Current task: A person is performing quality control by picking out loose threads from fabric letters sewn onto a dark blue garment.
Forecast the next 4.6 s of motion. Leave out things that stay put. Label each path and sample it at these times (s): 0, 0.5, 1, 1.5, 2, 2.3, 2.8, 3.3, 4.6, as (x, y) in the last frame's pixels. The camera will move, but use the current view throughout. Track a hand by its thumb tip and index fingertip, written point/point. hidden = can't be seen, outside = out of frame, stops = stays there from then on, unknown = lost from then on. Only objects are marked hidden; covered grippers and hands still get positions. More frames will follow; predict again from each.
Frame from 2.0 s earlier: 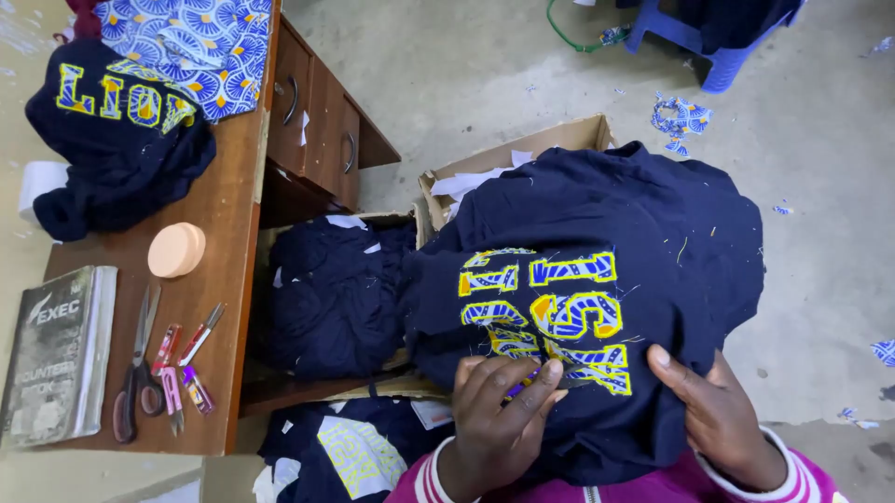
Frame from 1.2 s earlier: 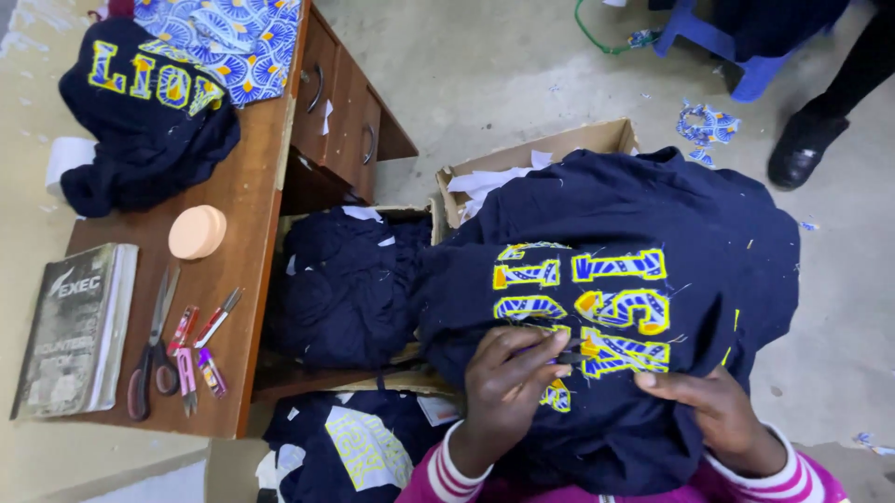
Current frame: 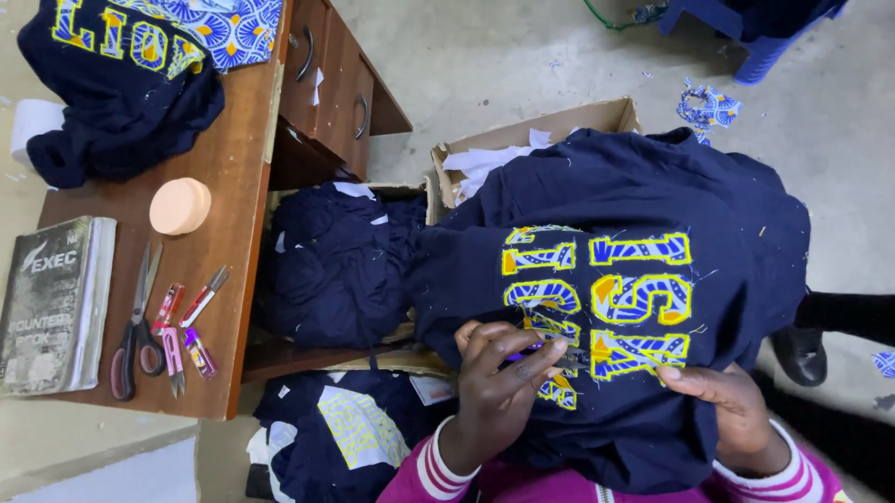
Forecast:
left hand: (553, 358)/(562, 344) (561, 364)/(566, 347) (554, 361)/(564, 342) (565, 360)/(571, 345) (561, 351)/(574, 349) (559, 354)/(570, 345) (565, 355)/(580, 351) stops
right hand: (662, 376)/(648, 331) (663, 376)/(650, 341) (666, 377)/(652, 344) (660, 376)/(642, 324) (660, 377)/(648, 333) (667, 393)/(661, 372) (653, 382)/(647, 334) stops

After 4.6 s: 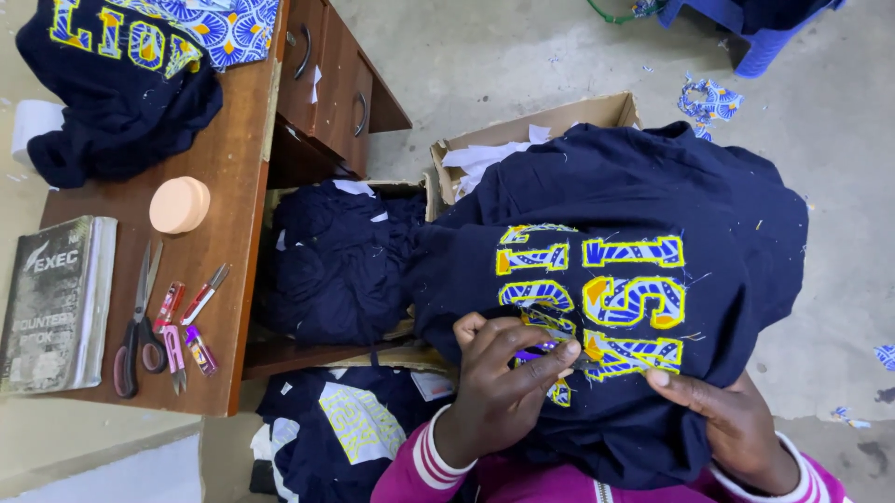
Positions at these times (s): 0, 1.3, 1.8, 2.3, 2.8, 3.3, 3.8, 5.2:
purple thread snips: (544, 354) (550, 351) (558, 344) (559, 375) (558, 371) (559, 373) (556, 377) (551, 356)
left hand: (562, 358)/(576, 348) (568, 353)/(585, 352) (570, 353)/(587, 348) (595, 392)/(592, 367) (582, 377)/(589, 358) (587, 384)/(588, 363) (592, 389)/(586, 365) (553, 350)/(561, 350)
right hand: (650, 376)/(644, 324) (649, 375)/(643, 319) (655, 385)/(651, 339) (650, 383)/(644, 336) (645, 381)/(640, 334) (644, 379)/(638, 328) (661, 400)/(643, 380) (663, 395)/(655, 372)

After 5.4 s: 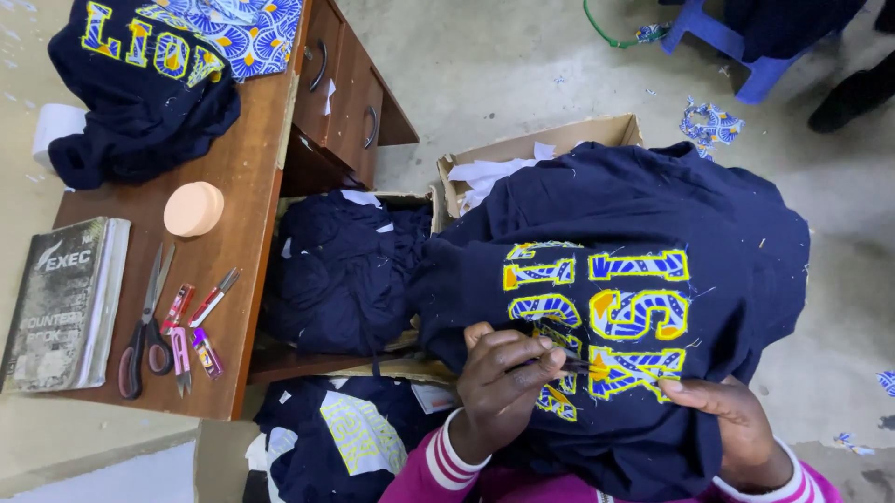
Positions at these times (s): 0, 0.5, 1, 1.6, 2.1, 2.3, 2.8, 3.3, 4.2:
navy shirt with ISK LIONS lettering: (624, 292) (623, 294) (622, 293) (621, 292) (617, 292) (614, 292) (621, 292) (615, 297) (605, 289)
purple thread snips: (559, 365) (569, 365) (569, 368) (569, 374) (569, 394) (571, 399) (565, 401) (572, 402) (559, 402)
left hand: (562, 359)/(561, 356) (555, 364)/(568, 360) (562, 368)/(570, 364) (564, 370)/(573, 366) (578, 401)/(569, 381) (591, 408)/(577, 384) (589, 407)/(577, 385) (591, 414)/(578, 388) (572, 404)/(557, 381)
right hand: (666, 388)/(647, 371) (672, 418)/(665, 397) (668, 418)/(665, 395) (668, 403)/(665, 362) (672, 414)/(667, 385) (669, 415)/(664, 387) (662, 391)/(658, 331) (651, 395)/(648, 343) (626, 380)/(647, 323)

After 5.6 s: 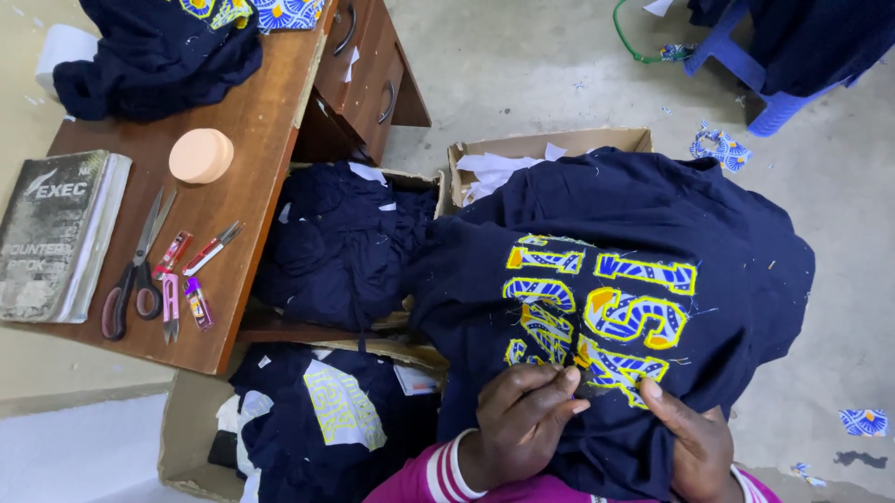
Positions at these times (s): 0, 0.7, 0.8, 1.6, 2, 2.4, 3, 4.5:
purple thread snips: (573, 387) (581, 385) (582, 384) (565, 372) (570, 365) (580, 369) (582, 362) (587, 398)
left hand: (583, 400)/(573, 375) (592, 395)/(581, 375) (590, 391)/(582, 375) (569, 382)/(560, 361) (575, 370)/(569, 360) (585, 377)/(578, 366) (579, 365)/(588, 366) (605, 401)/(589, 370)
right hand: (647, 381)/(643, 329) (647, 391)/(663, 346) (649, 411)/(657, 382) (660, 369)/(631, 331) (656, 380)/(639, 343) (657, 369)/(649, 318) (665, 391)/(648, 338) (674, 383)/(671, 326)

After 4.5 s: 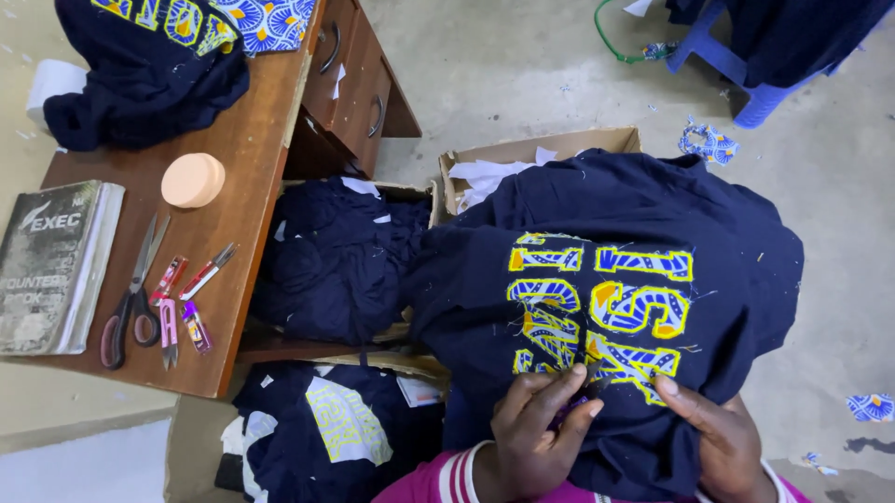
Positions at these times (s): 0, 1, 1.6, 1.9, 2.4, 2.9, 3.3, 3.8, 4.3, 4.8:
purple thread snips: (576, 400) (570, 382) (569, 382) (568, 382) (522, 363) (542, 349) (554, 355) stops
left hand: (594, 401)/(576, 372) (576, 395)/(555, 373) (576, 391)/(554, 371) (574, 393)/(556, 372) (552, 373)/(563, 369) (546, 361)/(582, 363) (569, 363)/(588, 359) (581, 368)/(595, 354) (575, 368)/(596, 358) (583, 379)/(590, 354)
right hand: (662, 380)/(658, 324) (648, 392)/(653, 357) (645, 379)/(648, 332) (643, 377)/(642, 333) (650, 379)/(644, 332) (654, 388)/(633, 347) (666, 413)/(656, 386) (656, 389)/(640, 336) (664, 413)/(664, 379) (685, 380)/(681, 334)

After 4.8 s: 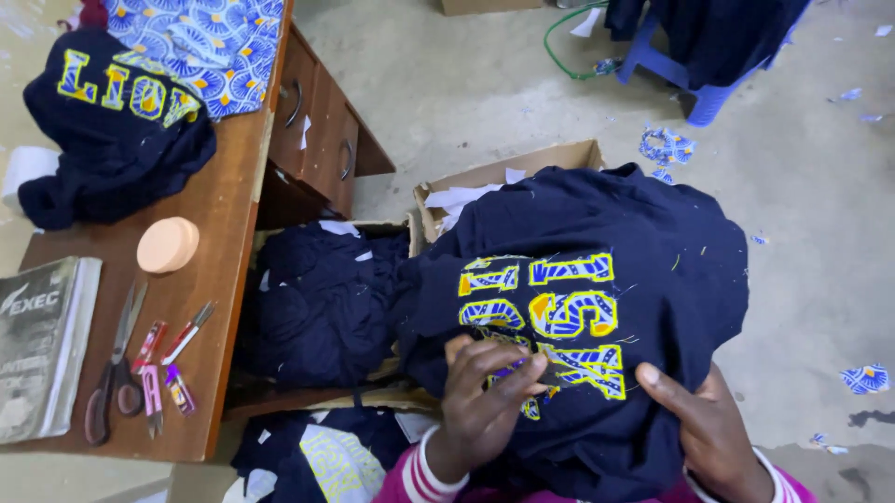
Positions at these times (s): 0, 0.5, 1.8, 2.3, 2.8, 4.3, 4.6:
navy shirt with ISK LIONS lettering: (573, 296) (579, 299) (596, 124) (578, 271) (573, 289) hidden (570, 292)
purple thread snips: (513, 366) (536, 396) (370, 403) (547, 391) (514, 402) stops
left hand: (542, 384)/(541, 359) (574, 398)/(571, 373) (377, 407)/(369, 367) (556, 407)/(542, 366) (529, 410)/(509, 381) (523, 408)/(503, 379) (520, 410)/(502, 380)
right hand: (643, 370)/(637, 327) (648, 367)/(632, 333) (688, 100)/(675, 47) (596, 409)/(583, 376) (565, 410)/(548, 387) unknown

